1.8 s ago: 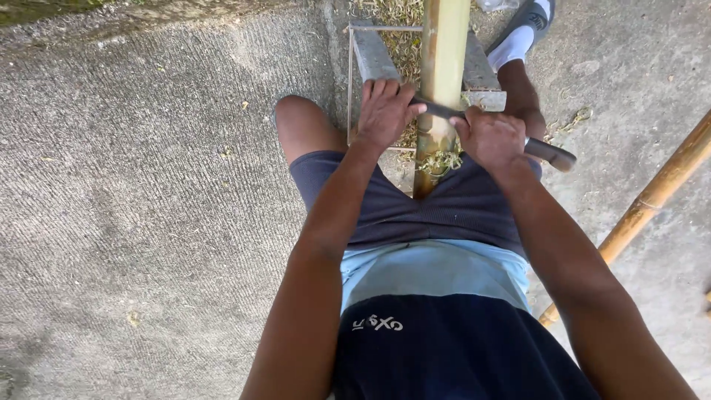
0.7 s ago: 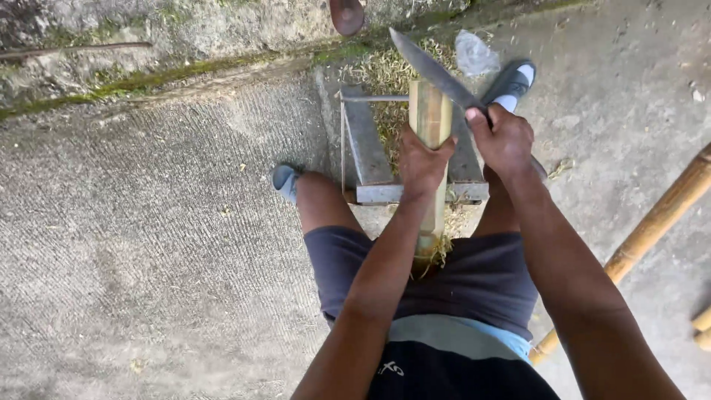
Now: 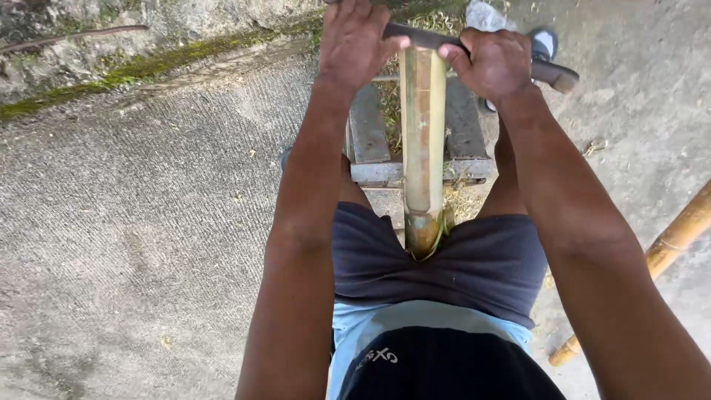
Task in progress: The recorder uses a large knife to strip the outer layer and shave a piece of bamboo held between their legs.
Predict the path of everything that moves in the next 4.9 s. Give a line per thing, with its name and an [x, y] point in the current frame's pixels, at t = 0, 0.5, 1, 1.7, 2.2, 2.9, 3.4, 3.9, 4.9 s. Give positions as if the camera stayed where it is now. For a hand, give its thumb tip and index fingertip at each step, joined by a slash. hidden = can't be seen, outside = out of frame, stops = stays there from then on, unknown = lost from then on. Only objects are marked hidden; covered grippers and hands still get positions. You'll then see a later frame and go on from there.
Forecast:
large knife: [450, 44] [451, 66] [454, 168] [466, 126] [459, 67] [456, 182] [462, 144] [456, 71] [459, 206]
left hand: [412, 45]/[387, 13] [411, 64]/[386, 35] [412, 168]/[386, 156] [421, 123]/[391, 119] [415, 65]/[397, 43] [419, 191]/[398, 179] [424, 146]/[398, 140] unknown
right hand: [442, 50]/[469, 58] [441, 72]/[471, 77] [436, 169]/[464, 170] [450, 125]/[473, 135] [446, 68]/[462, 61] [444, 186]/[467, 189] [451, 146]/[473, 153] [447, 80]/[462, 75] [452, 205]/[468, 202]

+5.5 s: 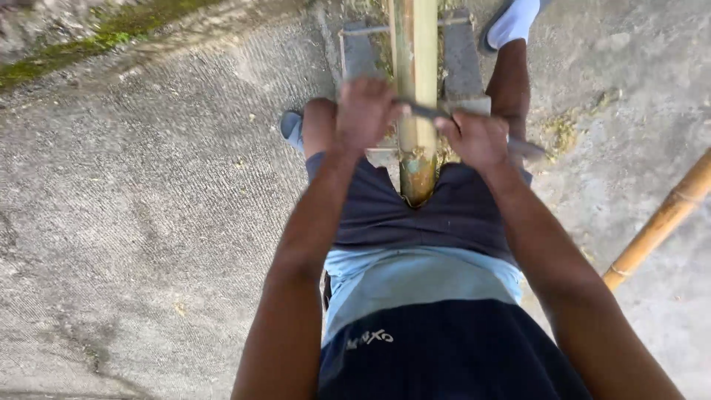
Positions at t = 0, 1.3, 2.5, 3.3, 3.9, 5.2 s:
large knife: [444, 119] outside outside [438, 137] [432, 125] [431, 37]
right hand: [436, 119]/[455, 127] [425, 7]/[450, 8] [431, 7]/[457, 5] [434, 138]/[452, 141] [426, 130]/[443, 134] [428, 43]/[457, 49]

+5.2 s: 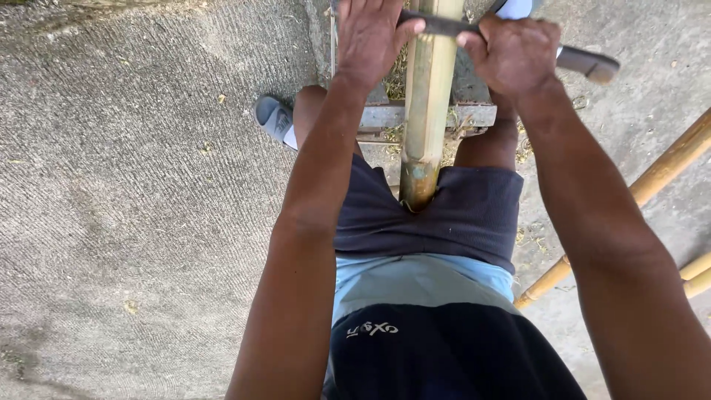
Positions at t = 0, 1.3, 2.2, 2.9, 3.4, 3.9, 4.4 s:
large knife: [469, 31] [472, 13] [463, 131] [455, 136] [455, 175] [462, 143] [458, 109]
right hand: [464, 38]/[491, 49] [465, 18]/[483, 16] [454, 132]/[471, 135] [448, 138]/[463, 147] [448, 168]/[462, 174] [454, 138]/[472, 148] [453, 104]/[471, 115]

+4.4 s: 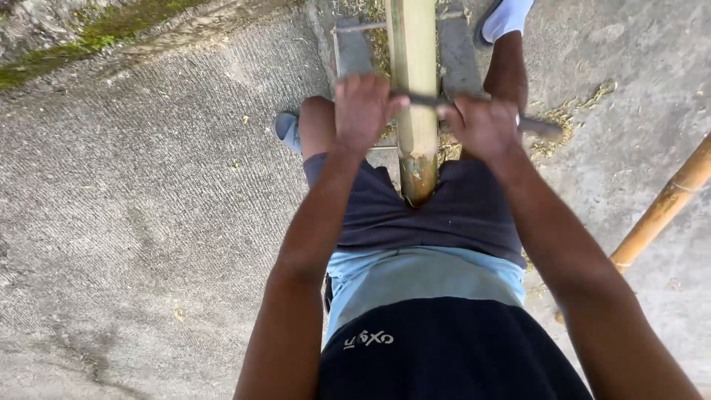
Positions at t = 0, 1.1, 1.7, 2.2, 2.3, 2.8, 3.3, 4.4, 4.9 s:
large knife: [447, 107] [446, 60] [449, 85] [451, 158] [452, 125] [450, 83] [450, 127] [453, 104] [453, 107]
left hand: [409, 99]/[383, 87] [406, 67]/[377, 58] [417, 80]/[390, 68] [420, 154]/[398, 143] [417, 126]/[394, 116] [412, 81]/[388, 68] [419, 124]/[394, 119] [421, 106]/[399, 96] [424, 108]/[404, 98]
right hand: [440, 103]/[461, 111] [434, 73]/[461, 83] [443, 88]/[466, 99] [447, 156]/[467, 159] [446, 130]/[465, 135] [441, 85]/[463, 92] [448, 127]/[463, 129] [447, 113]/[462, 112] [450, 114]/[466, 115]

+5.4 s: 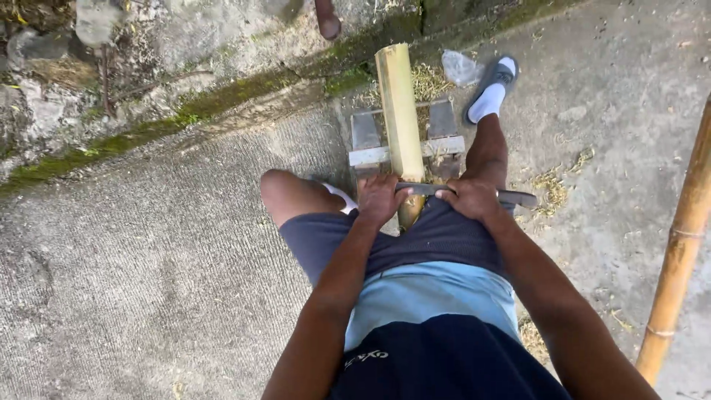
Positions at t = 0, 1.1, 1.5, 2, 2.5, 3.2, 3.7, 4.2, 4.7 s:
large knife: [444, 191] [445, 137] [428, 64] [430, 67] [436, 76] [426, 84] [427, 77] [432, 67] [427, 57]
left hand: [412, 192]/[396, 186] [385, 145]/[384, 139] [377, 82]/[374, 73] [376, 84]/[371, 79] [382, 88]/[378, 81] [377, 76]/[372, 71] [375, 79]/[370, 77] [375, 74]/[372, 70] [375, 63]/[373, 59]
right hand: [438, 195]/[448, 192] [462, 138]/[475, 135] [433, 75]/[458, 64] [430, 72]/[458, 60] [437, 80]/[463, 73] [431, 84]/[459, 85] [431, 76]/[457, 71] [437, 70]/[466, 67] [436, 65]/[464, 66]

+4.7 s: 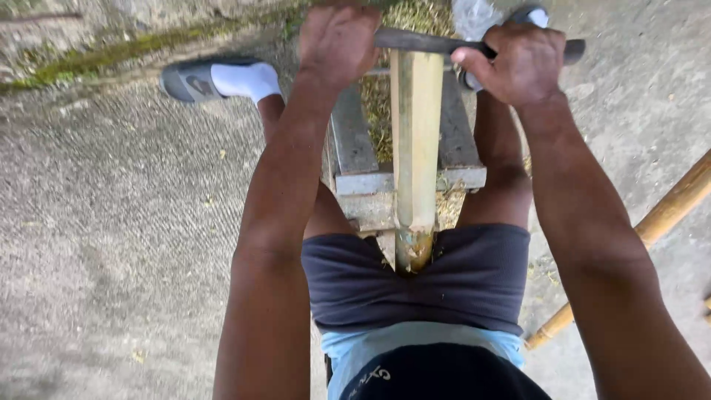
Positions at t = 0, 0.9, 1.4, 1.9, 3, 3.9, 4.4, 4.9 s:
large knife: [449, 47] [450, 82] [452, 52] [448, 61] [445, 53] [451, 43] [452, 75] [452, 202]
left hand: [369, 44]/[366, 38] [369, 70]/[365, 61] [367, 47]/[367, 39] [379, 42]/[373, 42] [372, 52]/[368, 46] [413, 44]/[385, 29] [413, 77]/[387, 61] [408, 204]/[385, 189]
right hand: [461, 65]/[498, 65] [459, 95]/[493, 98] [460, 66]/[496, 71] [461, 73]/[492, 78] [462, 80]/[487, 70] [440, 50]/[471, 61] [440, 82]/[469, 92] [437, 204]/[454, 199]

